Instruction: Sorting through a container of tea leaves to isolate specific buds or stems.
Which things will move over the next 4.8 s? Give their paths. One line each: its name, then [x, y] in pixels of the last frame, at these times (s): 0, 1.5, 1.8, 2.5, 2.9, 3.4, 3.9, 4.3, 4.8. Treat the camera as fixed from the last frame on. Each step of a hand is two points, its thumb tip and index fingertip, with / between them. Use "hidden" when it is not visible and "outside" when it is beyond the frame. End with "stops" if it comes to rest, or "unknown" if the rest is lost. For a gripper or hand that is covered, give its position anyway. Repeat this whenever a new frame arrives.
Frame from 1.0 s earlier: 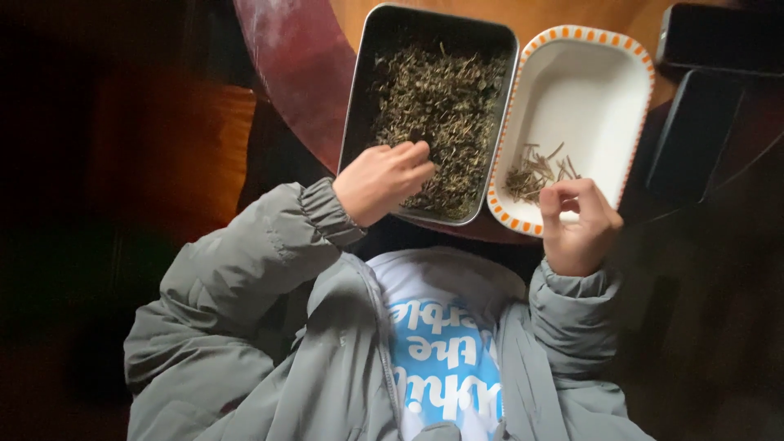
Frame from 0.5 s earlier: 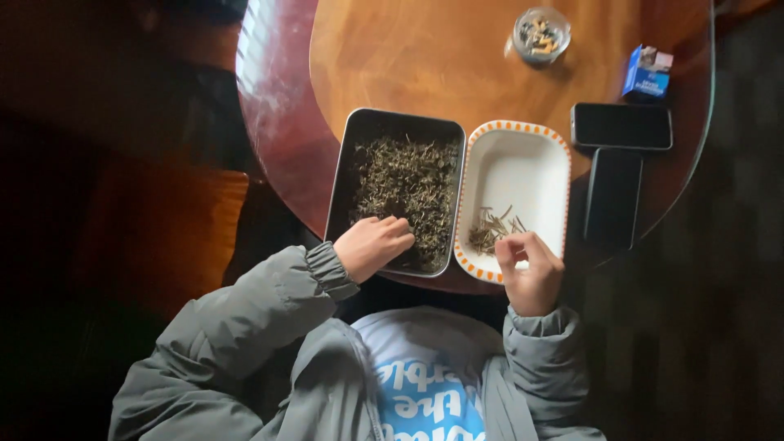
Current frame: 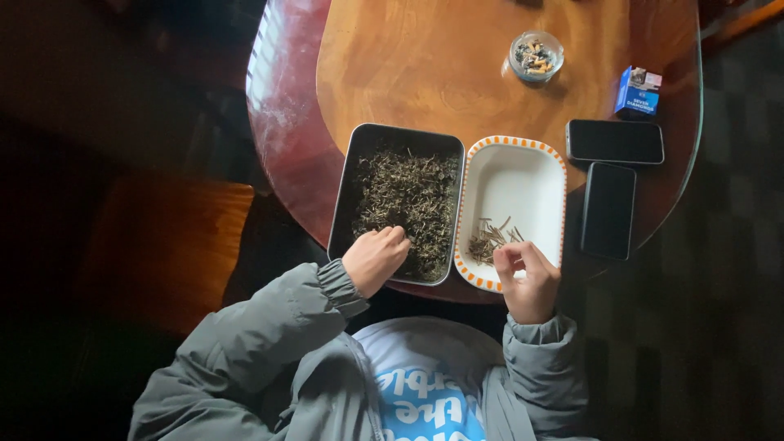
pinch of dried tea leaves: hidden hidden hidden [330, 307] [313, 271] [321, 272] [325, 268] [353, 269] hidden
right hand: [496, 247]/[500, 256] [278, 323]/[277, 316] [254, 373]/[244, 360] [374, 295]/[378, 296] [481, 248]/[488, 251] [358, 266]/[370, 256] [368, 262]/[373, 262] [371, 258]/[373, 261] [384, 267]/[390, 257]

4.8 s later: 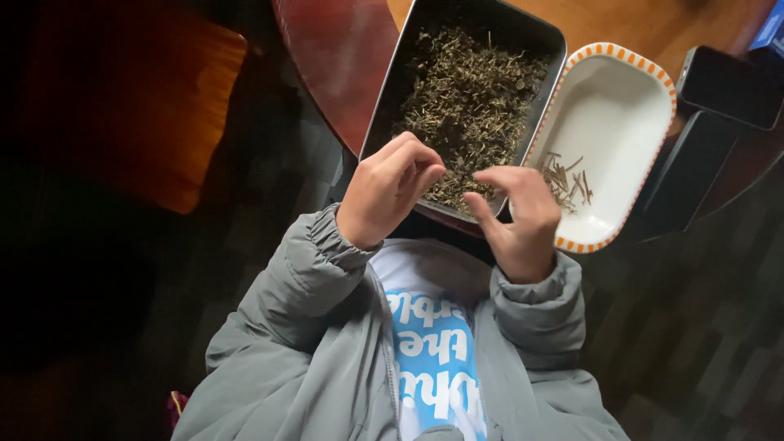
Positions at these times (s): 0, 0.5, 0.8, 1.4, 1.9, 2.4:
left hand: [443, 164]/[439, 166] [413, 174]/[394, 169] [397, 163]/[386, 179] [403, 156]/[394, 168] [444, 171]/[436, 172] [441, 174]/[444, 173]
right hand: [465, 187]/[475, 176] [554, 178]/[558, 187] [569, 183]/[573, 193] [563, 185]/[566, 193] [561, 186]/[562, 194] [554, 186]/[561, 190]

